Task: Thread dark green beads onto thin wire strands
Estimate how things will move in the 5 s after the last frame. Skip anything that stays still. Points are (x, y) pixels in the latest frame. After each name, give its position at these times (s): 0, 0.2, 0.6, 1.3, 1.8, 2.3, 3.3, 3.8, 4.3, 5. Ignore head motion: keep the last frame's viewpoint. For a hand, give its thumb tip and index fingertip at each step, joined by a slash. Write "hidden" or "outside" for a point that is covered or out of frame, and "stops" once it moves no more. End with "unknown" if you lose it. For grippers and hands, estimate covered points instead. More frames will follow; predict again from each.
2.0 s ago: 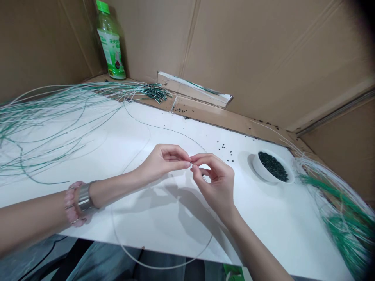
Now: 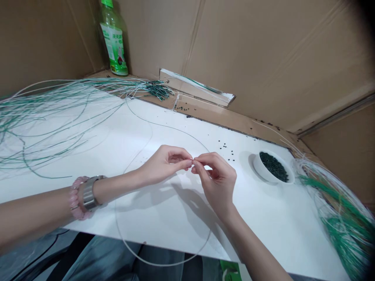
thin white wire strand: (161, 265) (160, 266) (160, 267) (158, 267) (159, 264) (153, 261) (166, 270) (159, 263) stops
dark green bead: hidden hidden hidden hidden hidden hidden hidden (208, 152) (195, 156) (196, 160)
left hand: (194, 163)/(194, 167) (191, 160)/(192, 163) (190, 161)/(191, 164) (187, 162)/(189, 165) (188, 159)/(187, 164) (187, 159)/(185, 164) (225, 142)/(221, 141) (209, 153)/(205, 151) (195, 157)/(191, 152) (196, 161)/(191, 155)
right hand: (197, 162)/(193, 166) (201, 160)/(198, 163) (200, 164)/(195, 168) (198, 165)/(192, 168) (193, 163)/(190, 164) (194, 166)/(191, 167) (203, 154)/(202, 155) (213, 150)/(212, 152) (198, 160)/(201, 163) (196, 162)/(198, 164)

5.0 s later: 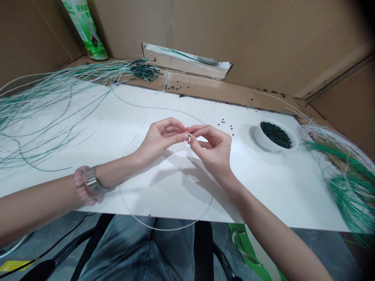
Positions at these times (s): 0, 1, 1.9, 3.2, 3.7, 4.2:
thin white wire strand: (164, 229) (163, 228) (164, 226) (162, 222) (170, 226) (167, 228)
left hand: (190, 137)/(184, 133) (188, 138)/(182, 133) (185, 139)/(184, 137) (190, 121)/(185, 119) unknown
right hand: (190, 139)/(191, 140) (194, 140)/(190, 142) (194, 140)/(189, 145) (192, 133)/(189, 136) (196, 127)/(195, 127) (199, 126)/(199, 127)

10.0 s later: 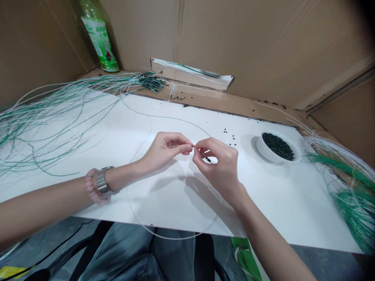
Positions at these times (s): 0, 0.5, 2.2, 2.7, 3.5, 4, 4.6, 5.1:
thin white wire strand: (170, 239) (170, 238) (200, 167) (234, 243) (196, 241) (163, 244) (165, 239) (166, 236)
right hand: (199, 150)/(195, 154) (196, 148)/(192, 153) (190, 152)/(196, 155) (220, 156)/(197, 148) (211, 128)/(203, 135) (201, 141)/(199, 145) (198, 143)/(196, 147) (197, 145)/(195, 148)

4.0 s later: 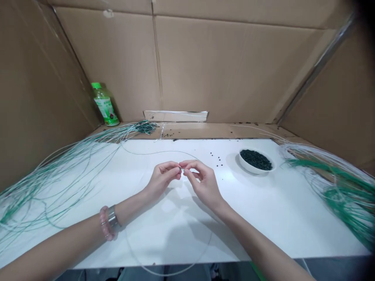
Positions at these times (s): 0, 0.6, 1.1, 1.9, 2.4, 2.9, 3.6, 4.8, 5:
thin white wire strand: (164, 275) (165, 269) (166, 268) (166, 271) (167, 273) (167, 272) (167, 273) (169, 269) (169, 270)

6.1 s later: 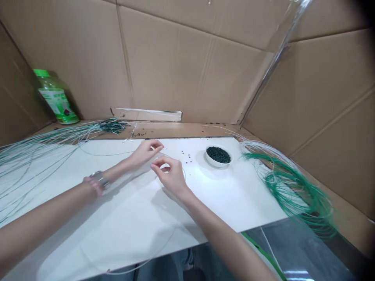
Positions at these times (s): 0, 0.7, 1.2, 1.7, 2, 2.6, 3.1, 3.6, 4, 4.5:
thin white wire strand: (123, 272) (167, 241) (159, 250) (122, 274) (123, 272) (126, 271) (126, 270) (127, 271) (126, 271) (130, 271)
left hand: (165, 148)/(164, 151) (185, 153)/(185, 149) (179, 146)/(177, 146) (150, 167)/(151, 169) (148, 167)/(150, 170) (150, 170)/(152, 172) stops
right hand: (152, 166)/(151, 168) (154, 161)/(155, 162) (158, 156)/(158, 160) (153, 166)/(152, 170) (151, 170)/(151, 172) (151, 172)/(150, 175) (151, 172)/(149, 175) (151, 170)/(149, 175) (153, 170)/(151, 174) (154, 173)/(151, 176)

